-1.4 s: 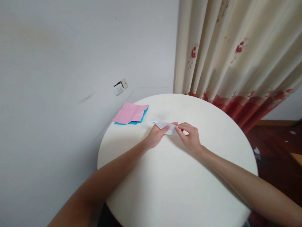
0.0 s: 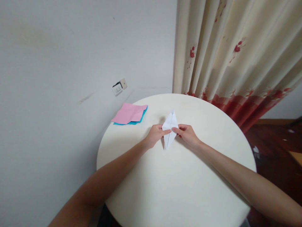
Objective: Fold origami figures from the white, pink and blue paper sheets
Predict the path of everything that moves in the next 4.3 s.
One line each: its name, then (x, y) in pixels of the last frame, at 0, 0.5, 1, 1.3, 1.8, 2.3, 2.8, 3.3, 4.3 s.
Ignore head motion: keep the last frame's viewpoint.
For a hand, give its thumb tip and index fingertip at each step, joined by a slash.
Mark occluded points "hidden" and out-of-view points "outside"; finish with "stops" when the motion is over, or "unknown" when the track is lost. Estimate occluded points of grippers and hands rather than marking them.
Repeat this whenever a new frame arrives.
white folded origami paper: (170, 129) (177, 126) (183, 120) (181, 121) (171, 131) (171, 130) stops
left hand: (173, 132)/(172, 129) (175, 133)/(175, 136) (174, 133)/(173, 137) (162, 120)/(162, 124) (174, 131)/(173, 132) (172, 129)/(171, 130) (171, 129)/(166, 126) (169, 128)/(166, 127) (171, 129)/(169, 128)
right hand: (173, 128)/(173, 131) (180, 122)/(179, 125) (187, 117)/(187, 121) (184, 118)/(184, 121) (173, 129)/(172, 131) (173, 129)/(174, 132) (173, 129)/(174, 131) (175, 126)/(176, 129) (172, 130)/(175, 133)

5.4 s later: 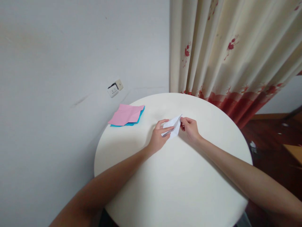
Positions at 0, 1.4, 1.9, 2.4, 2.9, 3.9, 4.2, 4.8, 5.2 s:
white folded origami paper: (172, 127) (168, 125) (174, 119) (167, 136) (167, 144) (168, 127) (168, 127) (169, 125) (171, 126)
left hand: (169, 133)/(175, 128) (173, 132)/(172, 131) (173, 131)/(173, 135) (168, 127)/(170, 127) (161, 120)/(161, 120) (168, 127)/(168, 129) (168, 127)/(166, 125) (166, 125)/(163, 120) (173, 131)/(174, 122)
right hand: (180, 118)/(182, 125) (171, 126)/(176, 132) (178, 119)/(181, 126) (169, 132)/(174, 136) (168, 140)/(175, 141) (172, 126)/(173, 126) (174, 124)/(175, 122) (173, 125)/(174, 128) (172, 124)/(171, 128)

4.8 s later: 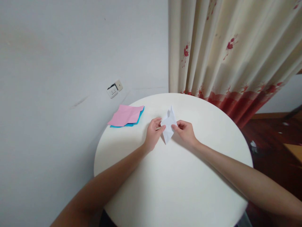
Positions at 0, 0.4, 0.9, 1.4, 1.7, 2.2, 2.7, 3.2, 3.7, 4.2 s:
left hand: (166, 126)/(162, 121) (172, 132)/(173, 122) (165, 125)/(168, 121) (167, 127)/(166, 120) (169, 129)/(165, 122) (168, 130)/(171, 124) (171, 133)/(172, 126) (171, 132)/(161, 116) (173, 137)/(169, 124) (174, 137)/(171, 128)
right hand: (172, 125)/(174, 128) (171, 125)/(170, 128) (172, 126)/(174, 121) (170, 127)/(170, 128) (171, 126)/(171, 129) (172, 126)/(172, 130) (173, 123)/(172, 129) (172, 125)/(172, 130) (177, 120)/(177, 126) (182, 116)/(180, 121)

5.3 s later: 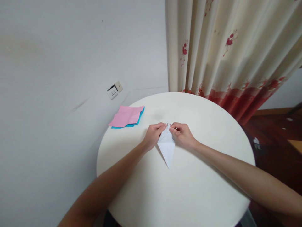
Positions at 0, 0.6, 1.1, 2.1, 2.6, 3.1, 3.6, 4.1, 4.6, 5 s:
white folded origami paper: (167, 144) (166, 148) (167, 149) (168, 148) (168, 149) (167, 149) (167, 150) (171, 151) (170, 153) (170, 145)
left hand: (167, 126)/(170, 128) (168, 126)/(171, 128) (168, 126)/(169, 128) (169, 128)/(168, 131) (169, 126)/(171, 129) (169, 126)/(169, 130) (169, 127)/(168, 132) (170, 128)/(169, 132) (161, 120)/(162, 121) (175, 136)/(175, 138)
right hand: (170, 129)/(169, 133) (168, 131)/(169, 136) (168, 131)/(168, 137) (167, 129)/(168, 136) (168, 130)/(169, 136) (167, 130)/(169, 136) (167, 131)/(166, 136) (168, 130)/(168, 136) (167, 133)/(168, 139) (171, 126)/(170, 130)

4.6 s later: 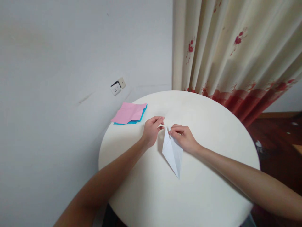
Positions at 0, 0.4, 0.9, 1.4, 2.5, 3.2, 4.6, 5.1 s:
white folded origami paper: (172, 152) (172, 144) (167, 132) (170, 125) (182, 114) (173, 124) (172, 121) (171, 121)
left hand: (165, 118)/(165, 120) (178, 136)/(177, 137) (171, 125)/(171, 126) (171, 125)/(172, 129) (169, 126)/(170, 133) (169, 126)/(168, 124) (167, 128)/(169, 121) (166, 124)/(168, 121)
right hand: (170, 132)/(170, 138) (174, 125)/(173, 129) (169, 130)/(171, 136) (174, 124)/(176, 132) (184, 116)/(183, 123) (174, 124)/(175, 130) (180, 124)/(175, 120) (178, 124)/(175, 120)

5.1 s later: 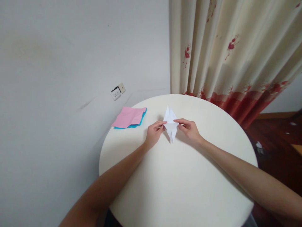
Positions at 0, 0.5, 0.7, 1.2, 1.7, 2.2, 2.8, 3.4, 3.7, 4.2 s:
white folded origami paper: (171, 124) (172, 127) (172, 127) (171, 127) (172, 127) (172, 127) (171, 125) (171, 127) (172, 130) (174, 136)
left hand: (166, 126)/(167, 123) (167, 126)/(167, 126) (167, 127)/(167, 126) (166, 126)/(164, 127) (166, 126)/(168, 124) (168, 127)/(169, 125) (169, 128)/(169, 122) (169, 128)/(170, 125) (169, 127)/(170, 126) (173, 131)/(173, 132)
right hand: (178, 126)/(174, 122) (177, 124)/(177, 126) (177, 123)/(178, 125) (176, 125)/(176, 125) (178, 124)/(178, 121) (177, 125)/(176, 123) (176, 126)/(174, 123) (176, 126)/(175, 122) (176, 125)/(176, 125) (174, 128)/(175, 131)

